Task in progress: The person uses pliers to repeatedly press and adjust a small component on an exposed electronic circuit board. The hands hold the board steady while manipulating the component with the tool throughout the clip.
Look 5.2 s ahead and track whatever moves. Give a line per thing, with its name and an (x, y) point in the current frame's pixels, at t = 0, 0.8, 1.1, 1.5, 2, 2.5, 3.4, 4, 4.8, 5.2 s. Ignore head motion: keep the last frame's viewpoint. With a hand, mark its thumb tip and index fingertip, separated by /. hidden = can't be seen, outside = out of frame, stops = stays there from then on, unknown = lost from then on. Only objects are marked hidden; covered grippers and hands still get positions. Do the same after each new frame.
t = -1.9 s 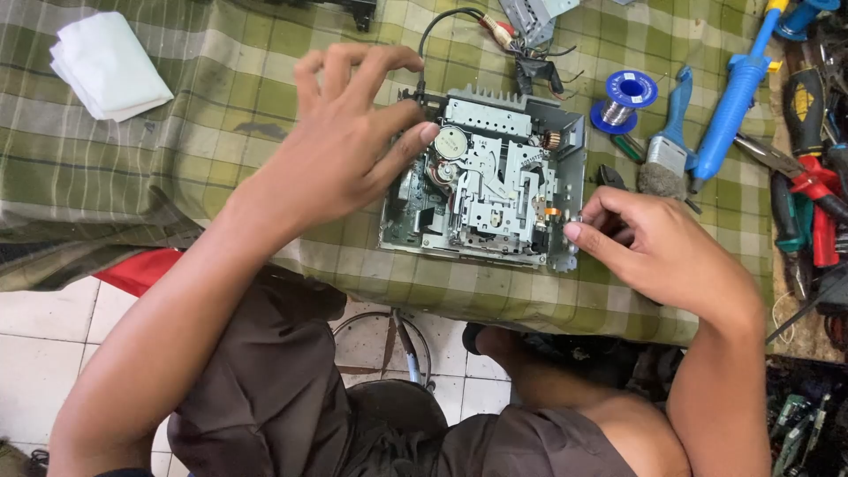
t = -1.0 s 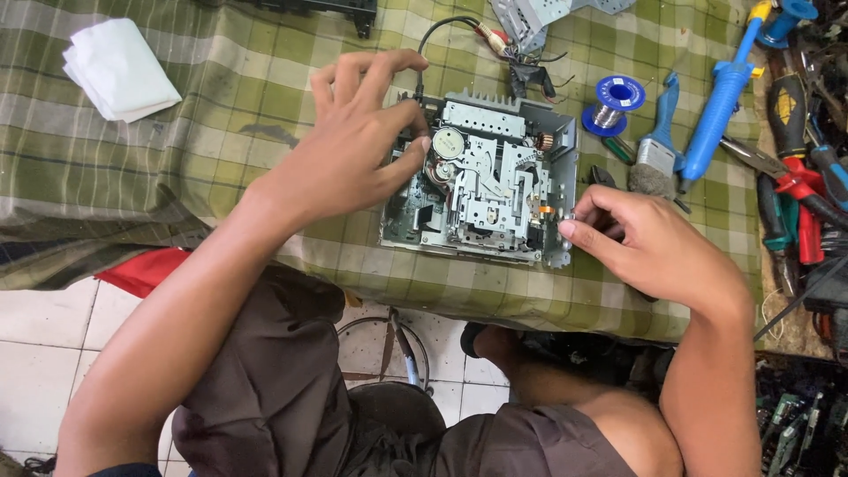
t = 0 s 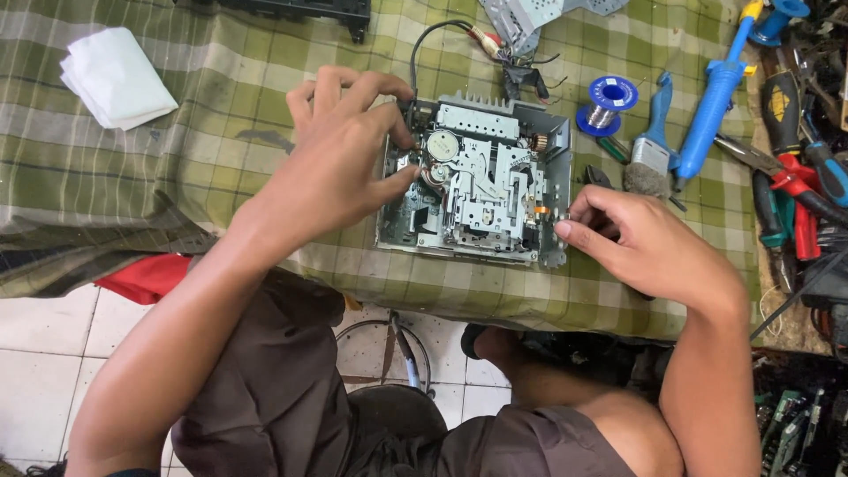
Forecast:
yellow and black cutting pliers: (599, 179) (599, 179) (616, 227) (655, 167) (591, 89) (501, 154) (490, 156) stops
left hand: (420, 178)/(403, 159) (422, 156)/(417, 140) (424, 149)/(418, 137) (422, 154)/(416, 143) (423, 117)/(416, 107) (420, 141)/(419, 132) (412, 129)/(407, 101) (424, 146)/(407, 136) (425, 140)/(416, 139) (424, 140)/(414, 140)
right hand: (559, 229)/(573, 239) (599, 244)/(629, 222) (599, 239)/(625, 222) (666, 177)/(684, 152) (556, 93)/(587, 98) (500, 180)/(517, 165) (495, 178)/(506, 166) (502, 176)/(512, 170) (509, 177)/(515, 166) (510, 178)/(514, 165)

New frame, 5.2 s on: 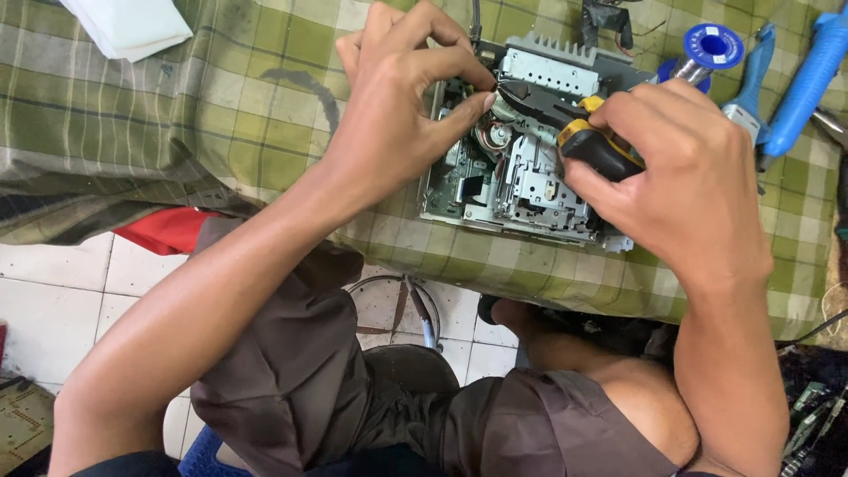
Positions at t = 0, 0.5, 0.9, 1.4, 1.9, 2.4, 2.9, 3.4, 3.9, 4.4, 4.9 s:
yellow and black cutting pliers: (580, 121) (579, 120) (578, 119) (579, 119) (581, 119) (583, 116) (584, 118) (611, 111) (589, 116) stops
right hand: (594, 150)/(604, 136) (590, 150)/(600, 135) (591, 144)/(598, 135) (591, 145)/(597, 135) (578, 148)/(619, 78) (579, 144)/(612, 99) (575, 146)/(617, 100) (610, 139)/(650, 149) (585, 149)/(630, 152) (589, 136)/(627, 142) (594, 138)/(635, 144)

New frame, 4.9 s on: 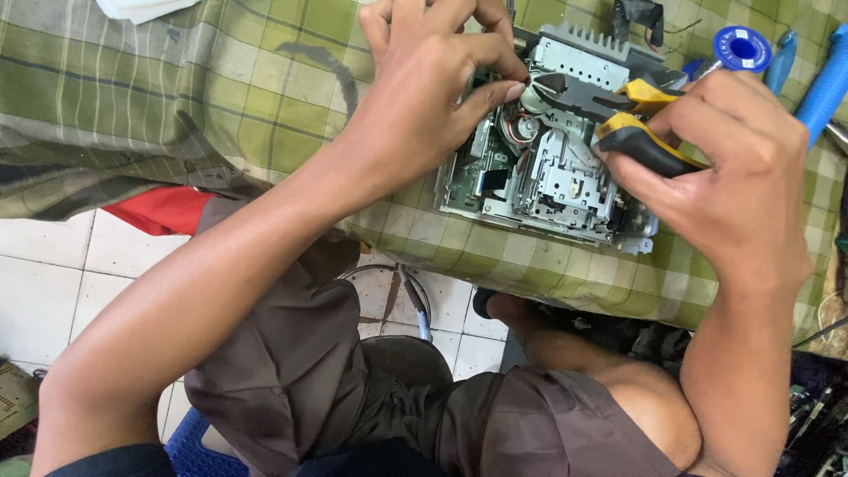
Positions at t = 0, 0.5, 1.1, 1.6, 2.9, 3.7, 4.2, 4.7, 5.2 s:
yellow and black cutting pliers: (627, 110) (620, 108) (621, 112) (620, 112) (625, 109) (624, 109) (620, 112) (625, 120) (771, 87)
right hand: (625, 137)/(669, 145) (611, 126)/(653, 139) (622, 144)/(651, 79) (611, 138)/(644, 92) (621, 127)/(664, 149) (629, 122)/(666, 148) (616, 135)/(655, 94) (614, 153)/(640, 110) (715, 106)/(765, 86)

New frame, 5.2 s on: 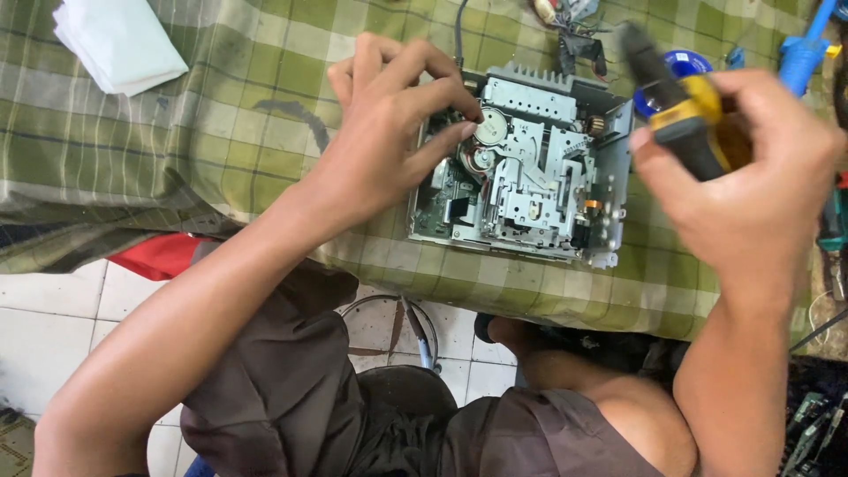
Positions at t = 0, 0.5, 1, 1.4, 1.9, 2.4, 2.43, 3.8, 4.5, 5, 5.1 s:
yellow and black cutting pliers: (686, 109) (605, 156) (602, 159) (581, 161) (581, 158) (576, 148) (574, 148) (557, 141) (549, 148) (553, 141) (553, 141)
left hand: (477, 132)/(471, 119) (489, 128)/(480, 118) (490, 125)/(467, 116) (479, 136)/(474, 123) (479, 139)/(469, 122) (477, 135)/(459, 124) (477, 135)/(459, 124) (470, 129)/(446, 116) (471, 130)/(445, 115) (471, 136)/(463, 127) (471, 136)/(458, 133)
right hand: (642, 128)/(682, 108) (598, 188)/(629, 135) (596, 188)/(619, 133) (574, 196)/(603, 128) (570, 190)/(600, 127) (556, 182)/(605, 176) (555, 181)/(606, 176) (537, 180)/(588, 171) (534, 176)/(593, 185) (531, 176)/(590, 176) (530, 173)/(591, 172)

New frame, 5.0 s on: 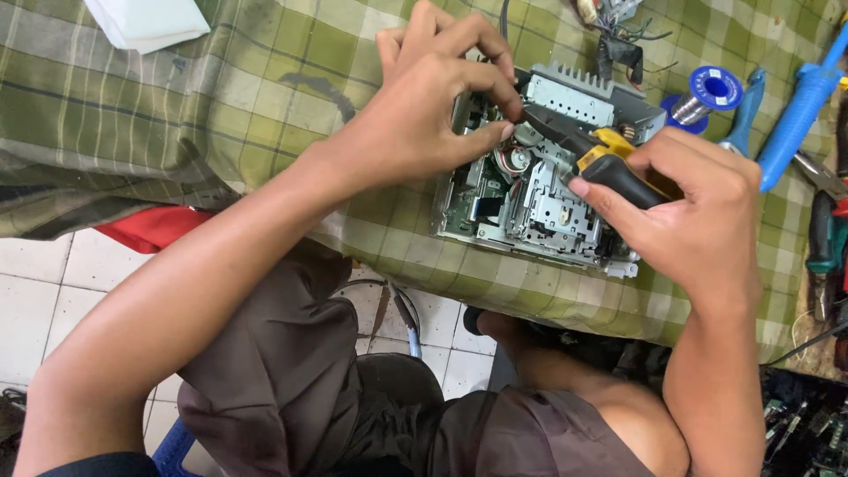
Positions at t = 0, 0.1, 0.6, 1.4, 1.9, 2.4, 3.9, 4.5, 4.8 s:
left hand: (521, 137)/(514, 128) (521, 137)/(509, 133) (518, 133)/(501, 134) (515, 130)/(494, 132) (514, 134)/(491, 128) (509, 123)/(499, 124) stops
right hand: (571, 184)/(633, 190) (569, 180)/(634, 186) (575, 182)/(632, 189) (569, 181)/(629, 186) (583, 173)/(647, 130) (589, 177)/(619, 136) (567, 181)/(640, 183) (568, 180)/(634, 180) (567, 182)/(633, 183)

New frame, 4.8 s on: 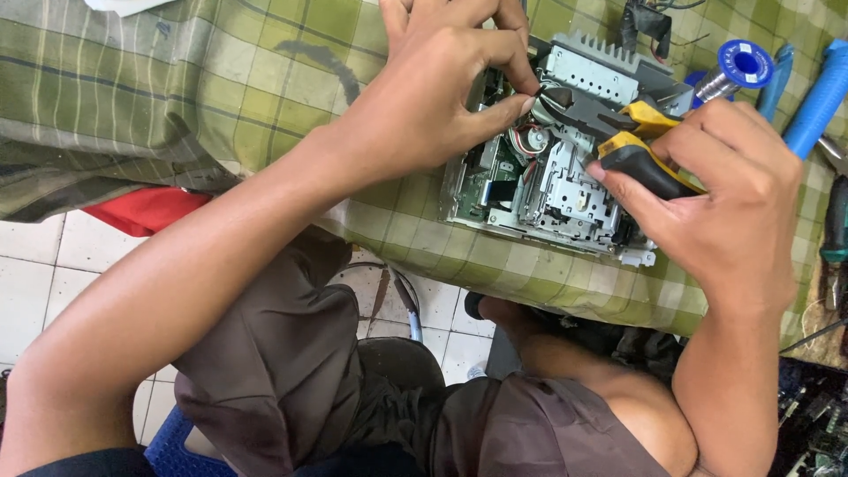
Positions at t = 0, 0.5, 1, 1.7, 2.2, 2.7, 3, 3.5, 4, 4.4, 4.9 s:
yellow and black cutting pliers: (628, 129) (626, 132) (630, 129) (625, 136) (697, 137) (666, 147) (658, 144) (655, 148) (648, 135) (647, 127) (636, 125)
left hand: (534, 98)/(518, 100) (532, 97)/(519, 98) (531, 97)/(517, 98) (532, 97)/(527, 98) (538, 99)/(530, 98) (549, 111)/(533, 86) (549, 100)/(521, 88) (550, 107)/(534, 108) (568, 91)/(531, 95) (552, 78)/(531, 97) (538, 45)/(529, 71)
right hand: (587, 167)/(660, 168) (589, 162)/(675, 174) (616, 148)/(660, 112) (602, 155)/(644, 133) (686, 155)/(702, 141) (655, 166)/(679, 136) (651, 169)/(668, 140) (652, 166)/(670, 135) (646, 151)/(668, 118) (673, 143)/(676, 159) (662, 157)/(669, 162)

